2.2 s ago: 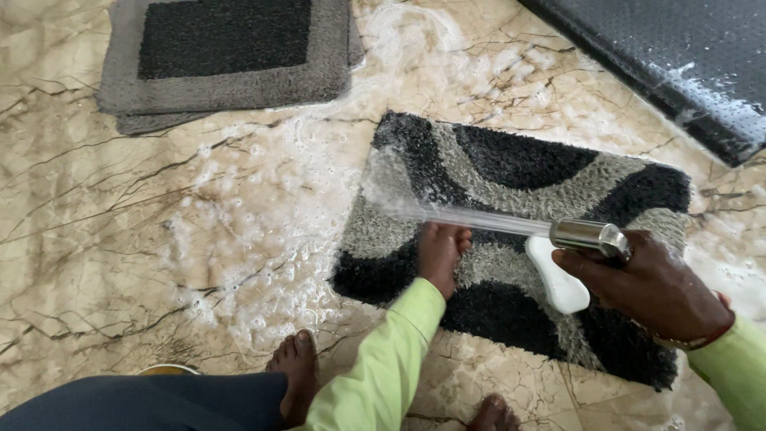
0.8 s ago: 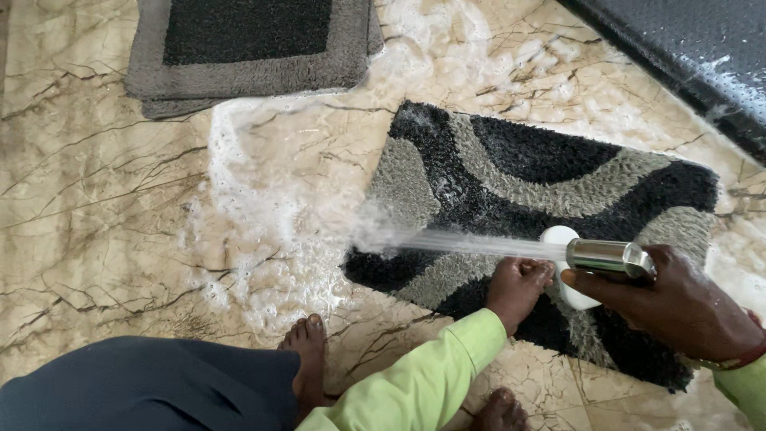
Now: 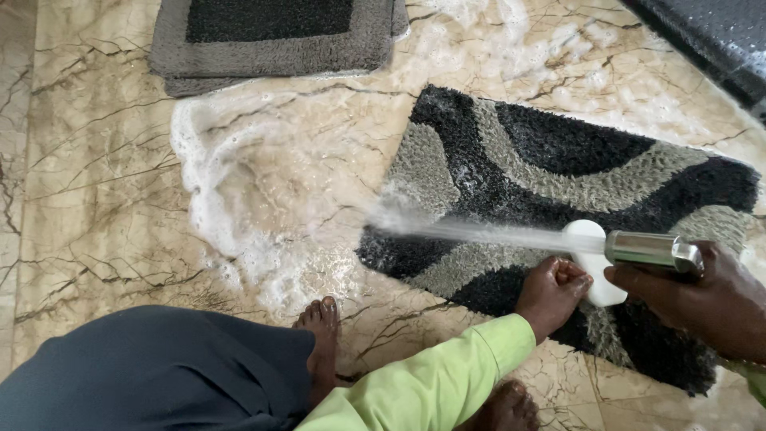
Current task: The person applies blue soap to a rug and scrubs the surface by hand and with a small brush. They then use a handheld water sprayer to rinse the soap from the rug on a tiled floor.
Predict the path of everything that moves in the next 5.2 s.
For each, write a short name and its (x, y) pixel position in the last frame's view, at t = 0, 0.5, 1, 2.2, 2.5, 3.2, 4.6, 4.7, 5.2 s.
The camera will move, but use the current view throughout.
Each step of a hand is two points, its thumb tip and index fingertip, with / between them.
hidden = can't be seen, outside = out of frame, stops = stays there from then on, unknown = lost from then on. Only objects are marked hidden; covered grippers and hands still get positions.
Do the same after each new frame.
chrome handheld water sprayer: (651, 251) (689, 252) (648, 257) (635, 209) (675, 189) outside outside outside (745, 289)
white scrub brush: (594, 263) (594, 263) (594, 263) (594, 263) (594, 263) (594, 263) (594, 263) (593, 248) (533, 186)
left hand: (590, 280)/(581, 276) (592, 286)/(582, 282) (590, 319)/(577, 312) (525, 258)/(516, 247) (521, 231)/(513, 221) (530, 223)/(516, 195) (588, 276)/(574, 223) (592, 294)/(620, 229) (535, 205)/(516, 179)
right hand: (623, 284)/(635, 290) (655, 276)/(657, 261) (636, 287)/(647, 280) (628, 231)/(637, 226) (650, 212)/(650, 191) (755, 222)/(765, 205) outside (753, 318)/outside (738, 327)/(747, 337)

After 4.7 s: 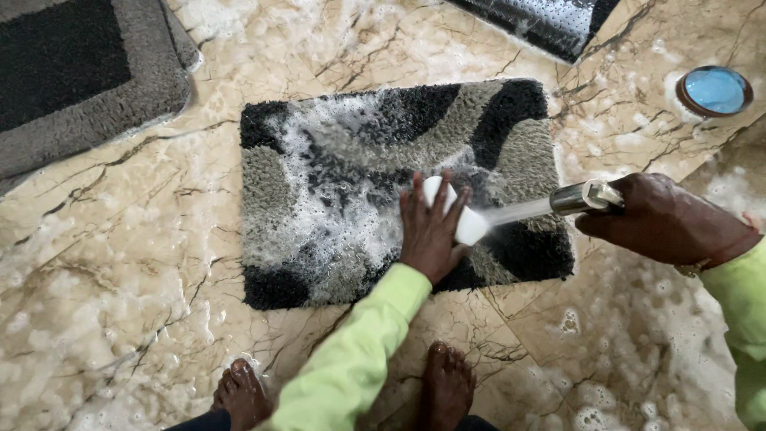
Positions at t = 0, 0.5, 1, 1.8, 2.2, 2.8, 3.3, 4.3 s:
chrome handheld water sprayer: (584, 198) (569, 203) (606, 213) (660, 177) (634, 225) (649, 88) (615, 78) (659, 116)
white scrub brush: (456, 211) (390, 170) (360, 189) stops
left hand: (471, 251)/(468, 187) (395, 190)/(370, 171) (461, 257)/(458, 222) (491, 267)/(491, 234) (496, 275)/(498, 242) (492, 279)/(496, 250) stops
right hand: (578, 228)/(601, 218) (573, 236)/(582, 240) (616, 242)/(628, 238) (656, 210)/(680, 226) (634, 255)/(658, 250) (640, 118)/(668, 124) (611, 110)/(645, 130) (643, 148)/(672, 161)

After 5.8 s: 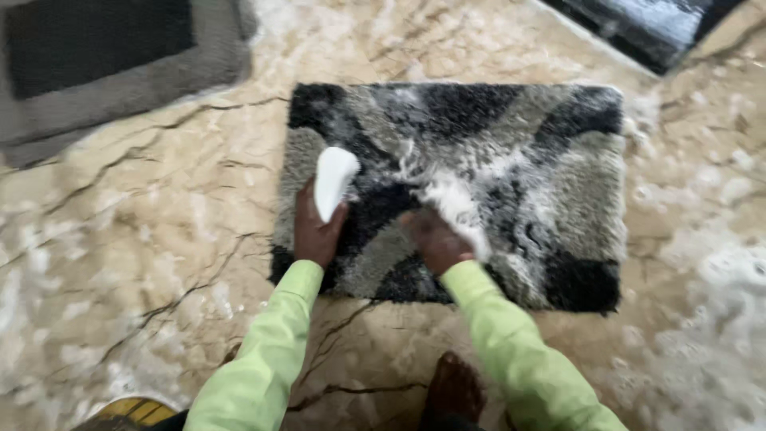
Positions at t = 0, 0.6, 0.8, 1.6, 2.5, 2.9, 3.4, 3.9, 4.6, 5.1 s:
white scrub brush: (334, 182) (289, 181) (303, 178) (305, 179) (312, 169) (311, 170) (299, 170) (302, 175) (313, 174) (310, 175)
left hand: (342, 204)/(313, 174) (308, 198)/(274, 176) (318, 198)/(285, 172) (323, 197)/(289, 173) (327, 189)/(295, 166) (326, 189)/(294, 168) (308, 186)/(292, 170) (306, 187)/(287, 171) (317, 185)/(295, 167) (317, 185)/(295, 167)
right hand: (424, 235)/(409, 209) (332, 209)/(345, 173) (478, 167)/(499, 145) (530, 224)/(576, 208) outside (531, 407)/(539, 392) (373, 215)/(392, 175) (368, 202)/(378, 168) (498, 141)/(546, 128) (549, 197)/(598, 195)

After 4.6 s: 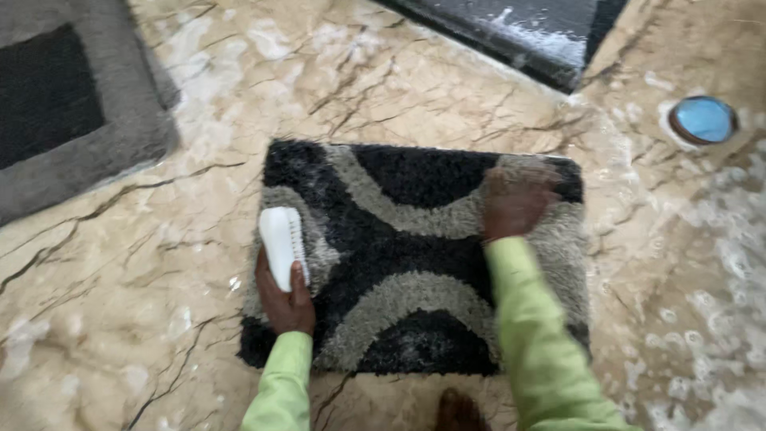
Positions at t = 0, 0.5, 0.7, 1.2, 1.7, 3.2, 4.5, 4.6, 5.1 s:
white scrub brush: (283, 247) (280, 249) (283, 250) (277, 246) (273, 246) (524, 229) stops
left hand: (294, 265)/(264, 247) (295, 265)/(264, 248) (297, 266)/(266, 249) (291, 266)/(261, 250) (289, 264)/(259, 246) (426, 334)/(373, 294) (485, 279)/(444, 223) (478, 260)/(436, 206) (329, 250)/(255, 253)
right hand: (465, 181)/(505, 161) (519, 222)/(559, 211) (491, 249)/(538, 236) (536, 290)/(581, 278) (540, 334)/(588, 321) (525, 242)/(534, 220) (521, 243)/(536, 237) (526, 240)/(536, 233) (528, 242)/(536, 224)

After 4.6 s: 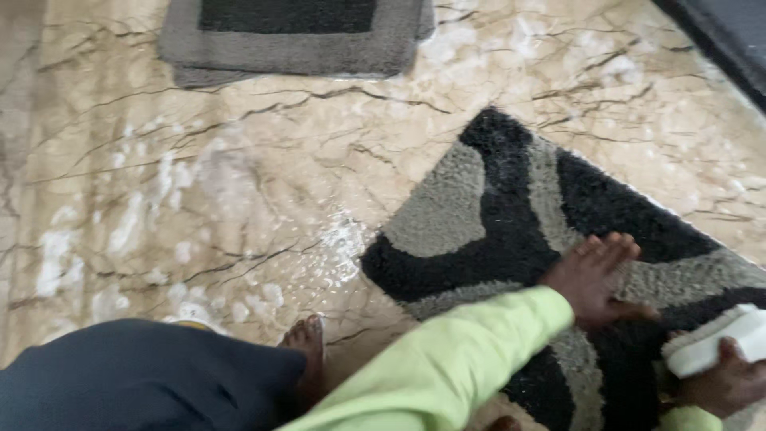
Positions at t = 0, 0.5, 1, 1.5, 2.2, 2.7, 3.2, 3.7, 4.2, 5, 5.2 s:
chrome handheld water sprayer: hidden hidden hidden hidden hidden hidden hidden hidden outside outside (617, 386)
white scrub brush: (718, 340) (722, 335) (723, 331) (712, 328) (730, 340) (716, 334) (682, 309) (586, 343) (614, 366) stops
left hand: (647, 311)/(629, 234) (497, 210)/(437, 180) (584, 207)/(545, 155) (631, 319)/(635, 246) (511, 206)/(465, 158) (508, 230)/(470, 177) (543, 274)/(512, 211) (584, 266)/(568, 209) (591, 260)/(574, 203) (621, 299)/(608, 276) (636, 351)/(661, 341)
right hand: (715, 342)/(736, 343) (722, 341)/(747, 329) (719, 332)/(745, 324) (707, 337)/(726, 331) (729, 346)/(749, 336) (712, 342)/(727, 336) (690, 308)/(695, 306) (578, 363)/(622, 338) outside outside (644, 413)/(633, 377)

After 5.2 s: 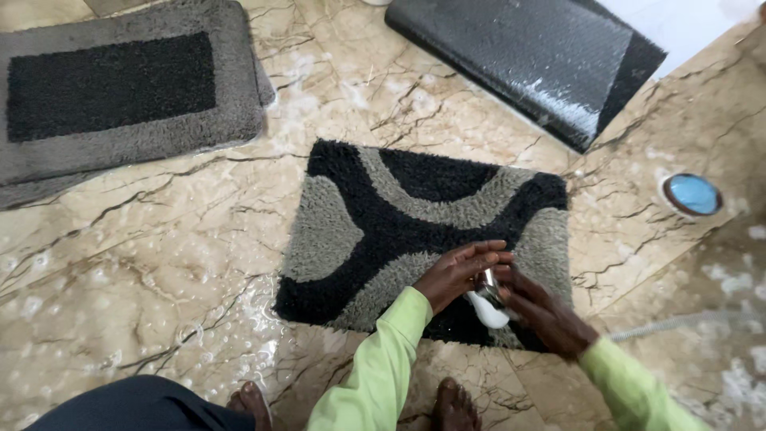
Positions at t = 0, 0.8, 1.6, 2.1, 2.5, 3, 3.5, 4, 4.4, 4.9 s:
chrome handheld water sprayer: (490, 284) (487, 216) (605, 209) (586, 219) (525, 215) (490, 208) (483, 203) (502, 179) (506, 178) (524, 171)
left hand: (490, 255)/(502, 247) (470, 211)/(477, 213) (506, 202)/(504, 202) (490, 213)/(488, 214) (468, 210)/(471, 211) (450, 196)/(457, 200) (405, 204)/(409, 204) (389, 207)/(386, 200) (417, 193)/(425, 199) (413, 205)/(424, 215)
right hand: (511, 297)/(499, 282) (483, 235)/(492, 229) (583, 221)/(615, 246) (562, 235)/(579, 240) (507, 238)/(521, 223) (476, 230)/(482, 217) (470, 226)/(474, 211) (480, 200)/(479, 178) (484, 198)/(482, 176) (504, 189)/(511, 175)

